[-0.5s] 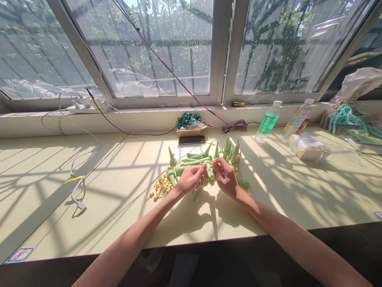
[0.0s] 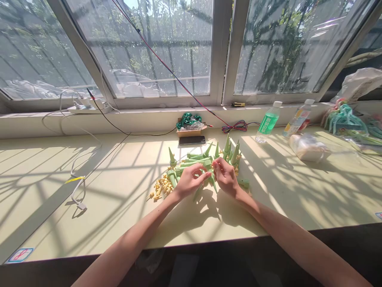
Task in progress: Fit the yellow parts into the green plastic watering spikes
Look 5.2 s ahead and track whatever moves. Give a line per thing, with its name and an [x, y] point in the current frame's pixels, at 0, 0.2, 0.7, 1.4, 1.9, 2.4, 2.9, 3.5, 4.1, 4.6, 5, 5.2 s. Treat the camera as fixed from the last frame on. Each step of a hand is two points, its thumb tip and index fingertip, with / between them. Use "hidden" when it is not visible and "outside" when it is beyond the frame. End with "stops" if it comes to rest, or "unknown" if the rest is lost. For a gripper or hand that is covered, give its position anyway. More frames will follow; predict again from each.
left hand: [212, 173]/[206, 177] [211, 174]/[207, 175] [209, 172]/[210, 165] [206, 164]/[207, 174] [211, 172]/[214, 168] [209, 172]/[213, 165] [207, 163]/[209, 179] [212, 176]/[208, 171] [209, 168]/[208, 176] [207, 167]/[208, 175] [210, 173]/[213, 168] [211, 173]/[213, 167]

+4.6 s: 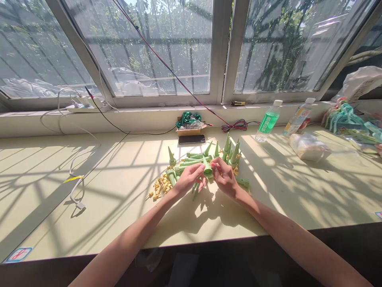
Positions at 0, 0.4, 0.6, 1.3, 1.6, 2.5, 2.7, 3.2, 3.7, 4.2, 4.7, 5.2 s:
green plastic watering spike: [208, 169] [207, 166] [206, 163] [205, 164] [204, 163] [203, 160] [203, 160] [202, 160] [199, 162] [205, 172] stops
left hand: [206, 166]/[207, 174] [210, 172]/[213, 167] [210, 172]/[212, 166] [208, 172]/[212, 165] [208, 172]/[212, 165] [206, 166]/[211, 161] [206, 166]/[211, 162] [206, 165]/[209, 163] [207, 166]/[201, 167] [211, 179]/[209, 180] [212, 173]/[210, 170] [213, 177]/[211, 170]
right hand: [212, 164]/[212, 170] [211, 165]/[213, 170] [211, 165]/[213, 170] [211, 165]/[211, 170] [210, 166]/[211, 170] [205, 171]/[206, 169] [205, 172]/[206, 170] [204, 172]/[205, 169] [215, 160]/[213, 159] [217, 160]/[212, 157] [217, 168]/[209, 164] [214, 173]/[207, 169]

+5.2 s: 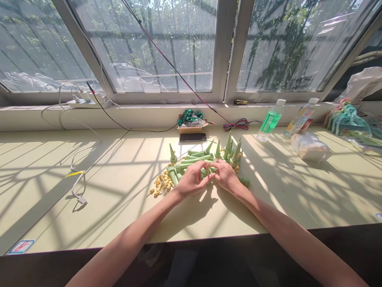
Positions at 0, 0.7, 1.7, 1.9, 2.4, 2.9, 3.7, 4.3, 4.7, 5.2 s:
right hand: [214, 172]/[208, 167] [213, 172]/[207, 169] [216, 171]/[207, 168] [216, 171]/[206, 166] [218, 171]/[206, 164] [219, 168]/[207, 163] [214, 166]/[207, 160] [211, 162]/[205, 160] [210, 161]/[208, 161] [210, 160]/[209, 163]

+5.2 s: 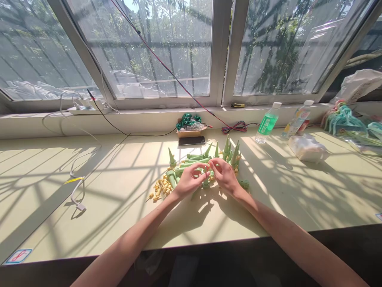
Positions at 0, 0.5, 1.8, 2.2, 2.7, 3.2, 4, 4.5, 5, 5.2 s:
green plastic watering spike: [207, 174] [204, 175] [192, 161] [191, 160] [192, 160] stops
left hand: [211, 174]/[211, 169] [213, 179]/[210, 178] [201, 162]/[199, 169] [198, 160]/[194, 170] [199, 161]/[199, 167] [199, 162]/[198, 168] stops
right hand: [209, 163]/[208, 166] [215, 160]/[214, 165] [211, 163]/[210, 165] [208, 167]/[205, 167] [206, 170]/[202, 169] [204, 172]/[201, 171] [203, 172]/[203, 174] [205, 170]/[210, 179] [203, 172]/[203, 174] [203, 171]/[206, 178]

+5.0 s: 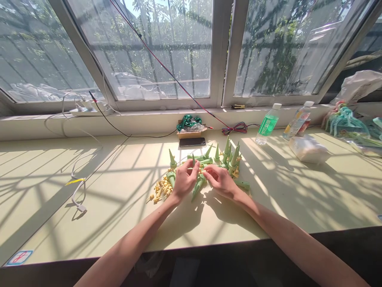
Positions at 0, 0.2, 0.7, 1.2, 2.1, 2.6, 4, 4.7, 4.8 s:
right hand: [204, 173]/[204, 175] [204, 172]/[206, 179] [204, 174]/[203, 174] [205, 172]/[207, 182] [203, 174]/[204, 173] [204, 172]/[208, 179] [205, 169]/[206, 174] [206, 170]/[210, 178] [205, 171]/[207, 176]

